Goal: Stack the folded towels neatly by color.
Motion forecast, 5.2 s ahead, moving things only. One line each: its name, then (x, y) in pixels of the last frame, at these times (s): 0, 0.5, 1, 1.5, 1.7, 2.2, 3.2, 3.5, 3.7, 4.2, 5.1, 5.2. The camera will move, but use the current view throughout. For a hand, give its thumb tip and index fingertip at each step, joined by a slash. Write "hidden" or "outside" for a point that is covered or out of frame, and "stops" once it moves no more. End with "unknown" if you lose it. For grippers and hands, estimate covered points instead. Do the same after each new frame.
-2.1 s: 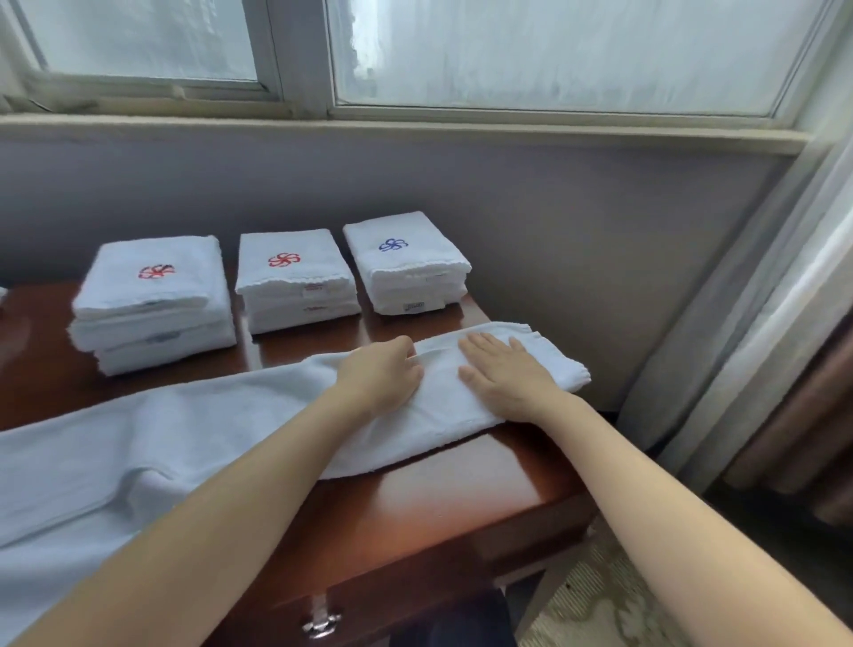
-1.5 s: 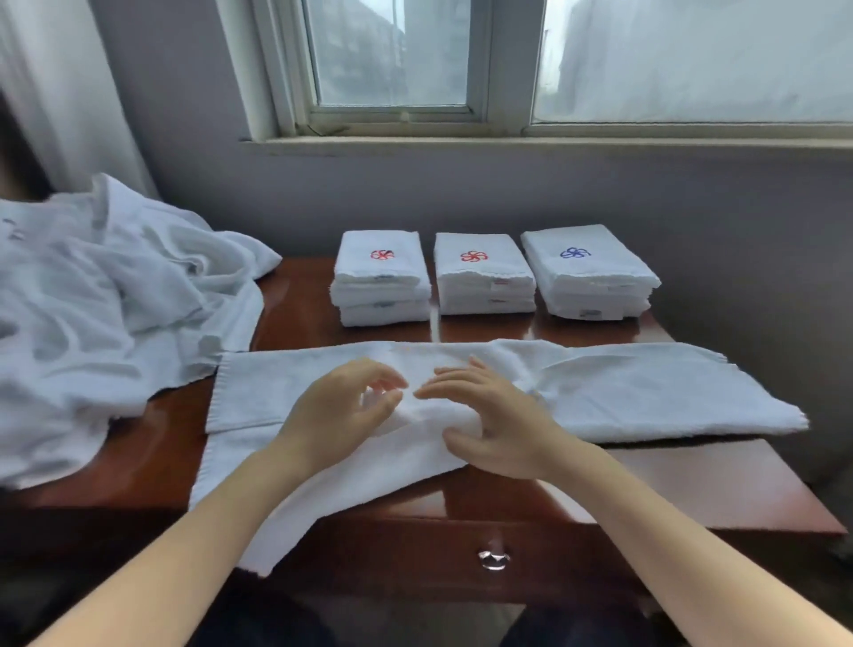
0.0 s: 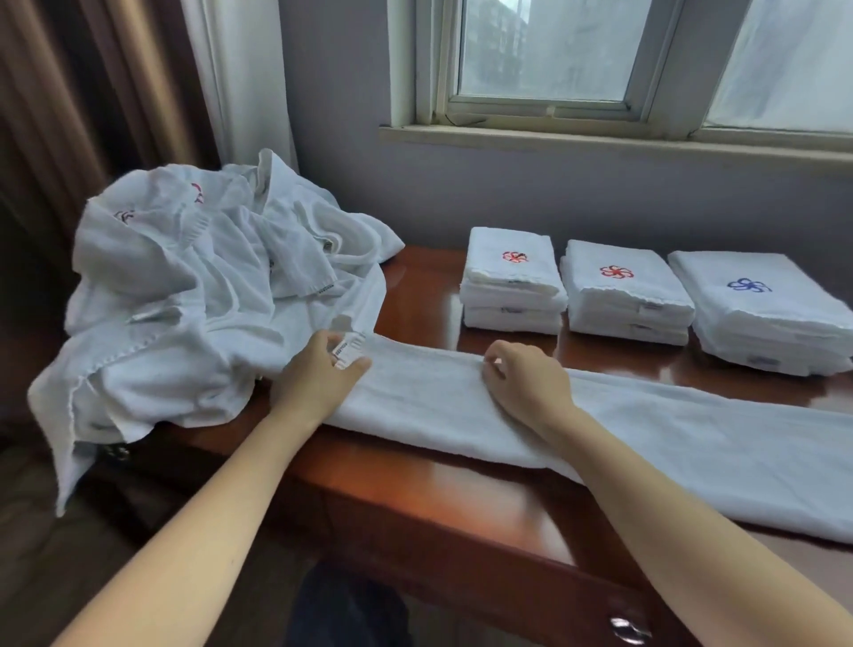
white towel with blue flower logo: (620, 427) (621, 440) (619, 437) (500, 419) (507, 422) (542, 429) (512, 424) (462, 399) (437, 401) (450, 413) (490, 414) (509, 412)
left hand: (365, 357)/(341, 342) (289, 353)/(295, 317) (427, 397)/(418, 362) (613, 428)/(601, 394) (710, 459)/(692, 417) (833, 530)/(767, 431) (756, 306)/(802, 367) (595, 393)/(616, 395) (559, 402)/(567, 398) (603, 420)/(599, 385) (641, 423)/(624, 381) (663, 423)/(645, 381)
right hand: (490, 359)/(490, 364) (470, 365)/(473, 368) (456, 388)/(455, 362) (640, 422)/(641, 393) (723, 440)/(714, 408) (844, 457)/outside (780, 338)/(750, 329) (700, 373)/(658, 347) (642, 405)/(633, 372) (625, 427)/(635, 382) (695, 423)/(703, 389) (718, 424)/(725, 391)

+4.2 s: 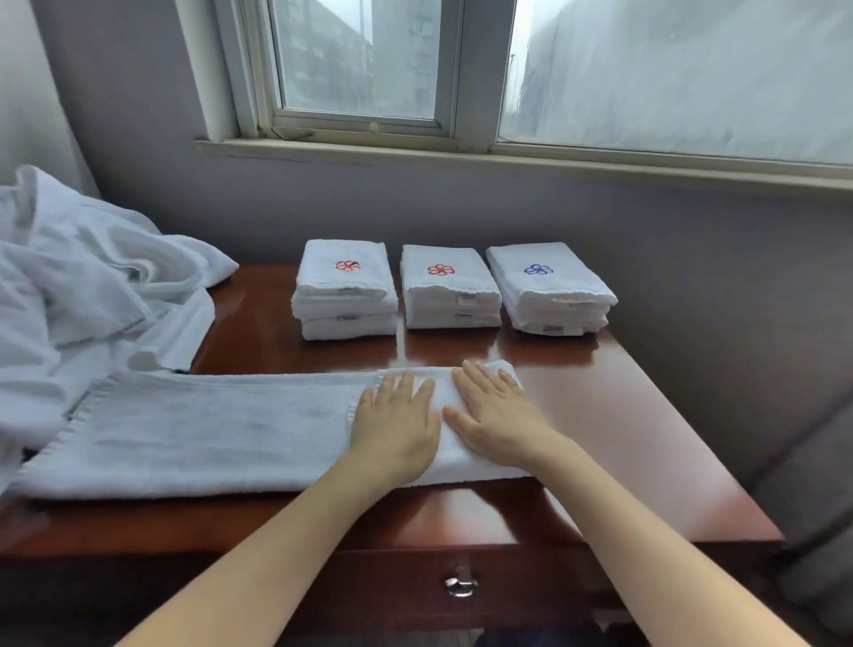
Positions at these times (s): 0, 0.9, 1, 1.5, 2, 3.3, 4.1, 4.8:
white towel with blue flower logo: (287, 430) (333, 421) (353, 415) (414, 409) (441, 400) (443, 379) (527, 403) (516, 408)
left hand: (430, 402)/(427, 372) (461, 398)/(448, 364) (478, 393)/(465, 360) (409, 400)/(399, 366) (248, 403)/(229, 374) (417, 264)/(432, 263) (536, 375)/(518, 345) (542, 428)/(508, 359)
right hand: (448, 404)/(457, 363) (503, 388)/(510, 358) (520, 385)/(526, 356) (510, 384)/(519, 355) (287, 403)/(289, 369) (453, 276)/(422, 293) (595, 376)/(578, 360) (559, 369)/(548, 351)

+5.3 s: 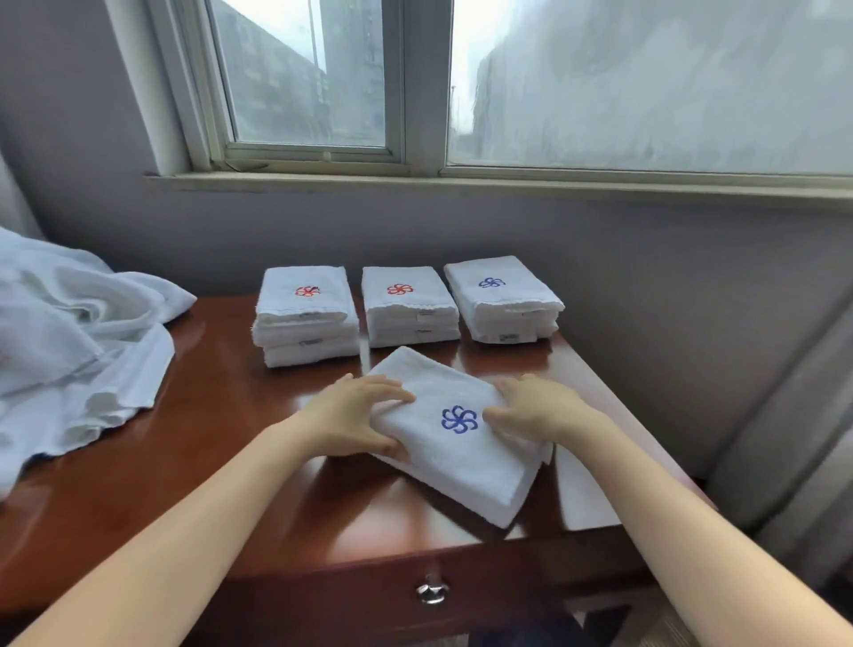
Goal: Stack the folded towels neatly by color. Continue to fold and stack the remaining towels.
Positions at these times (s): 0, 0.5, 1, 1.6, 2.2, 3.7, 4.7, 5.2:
white towel with blue flower logo: (453, 427) (404, 431) (403, 429) (372, 394) (298, 240) (301, 273) stops
left hand: (405, 449)/(415, 392) (345, 421)/(356, 406) (343, 450)/(348, 399) (301, 423)/(317, 350) (242, 258)/(255, 206) (124, 350)/(113, 303) outside outside
right hand: (487, 411)/(491, 397) (458, 424)/(460, 372) (456, 438)/(449, 381) (443, 414)/(421, 348) (358, 261)/(341, 211) (185, 316)/(152, 295) outside outside

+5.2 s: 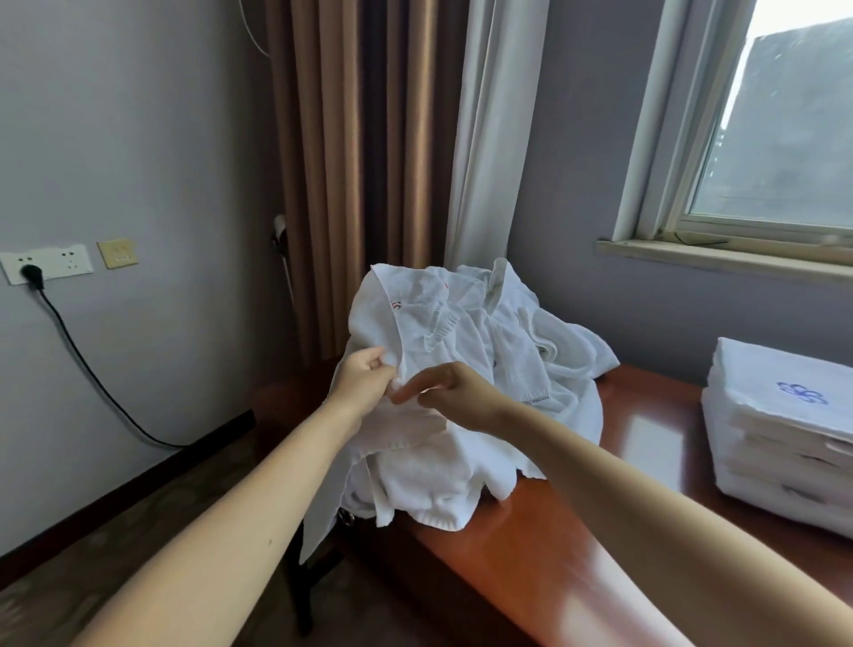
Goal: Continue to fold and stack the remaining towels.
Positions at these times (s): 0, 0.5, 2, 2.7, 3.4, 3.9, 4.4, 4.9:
white towel with red flower logo: (380, 387) (429, 415) outside outside outside outside outside outside
left hand: (395, 375)/(402, 355) (442, 333)/(487, 343) outside outside/(850, 528) outside outside outside outside
right hand: (429, 401)/(396, 402) (467, 359)/(456, 335) outside outside outside outside outside outside

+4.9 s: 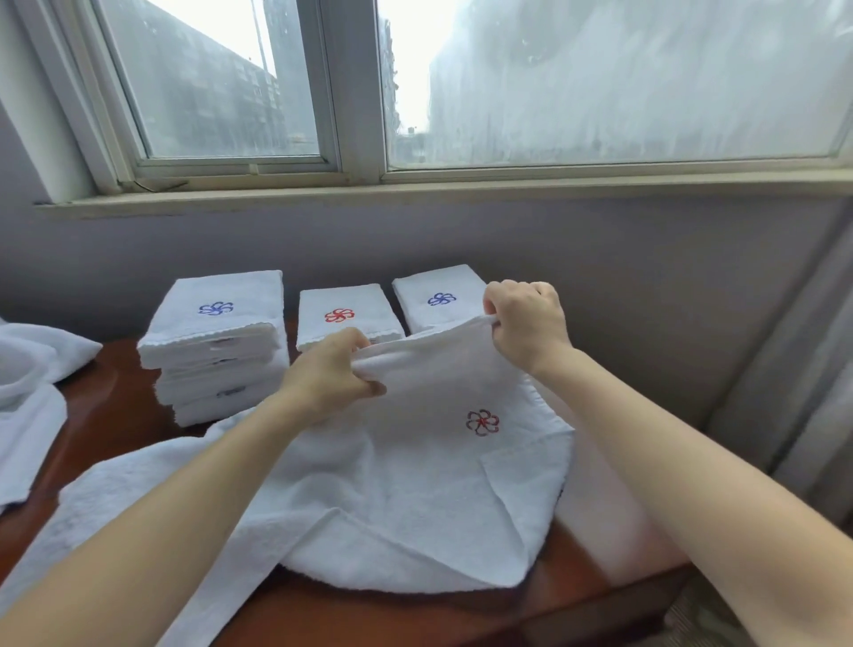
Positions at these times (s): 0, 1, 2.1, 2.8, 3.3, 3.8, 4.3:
white towel with red flower logo: (353, 467) (279, 482) (342, 515) (312, 533) (249, 553) (249, 561) (274, 564)
left hand: (384, 387)/(367, 352) (415, 460)/(415, 443) (109, 525)/(118, 495) (38, 476)/(41, 469) outside outside outside
right hand: (512, 317)/(494, 313) (448, 436)/(443, 409) (181, 428)/(204, 441) (177, 439)/(206, 451) (152, 406)/(161, 404) (176, 431)/(177, 396) (176, 417)/(176, 416)

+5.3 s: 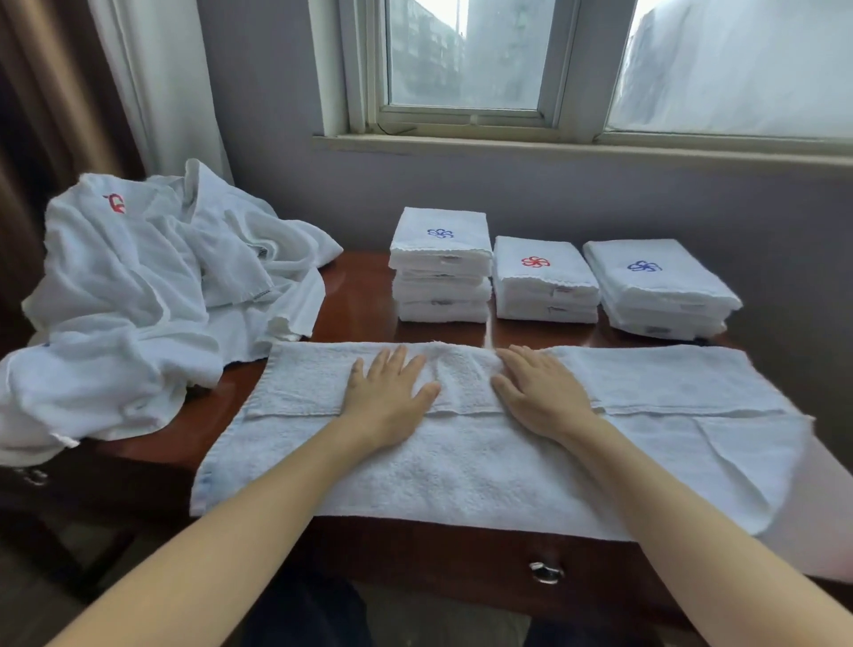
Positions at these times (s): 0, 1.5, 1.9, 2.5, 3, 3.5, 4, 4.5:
white towel with red flower logo: (500, 440) (540, 425) (510, 425) (508, 438) (505, 428) (493, 403) (498, 416) (523, 401)
left hand: (433, 381)/(420, 348) (360, 337)/(360, 316) (332, 298)/(332, 291) (429, 358)/(418, 333) (520, 377)/(523, 353) (633, 575)/(669, 447) (619, 558)/(621, 498) (593, 380)/(585, 386)
right hand: (495, 374)/(498, 347) (435, 355)/(429, 333) (447, 326)/(445, 303) (470, 357)/(475, 333) (578, 382)/(579, 352) (740, 435)/(707, 430) (801, 479)/(780, 482) outside

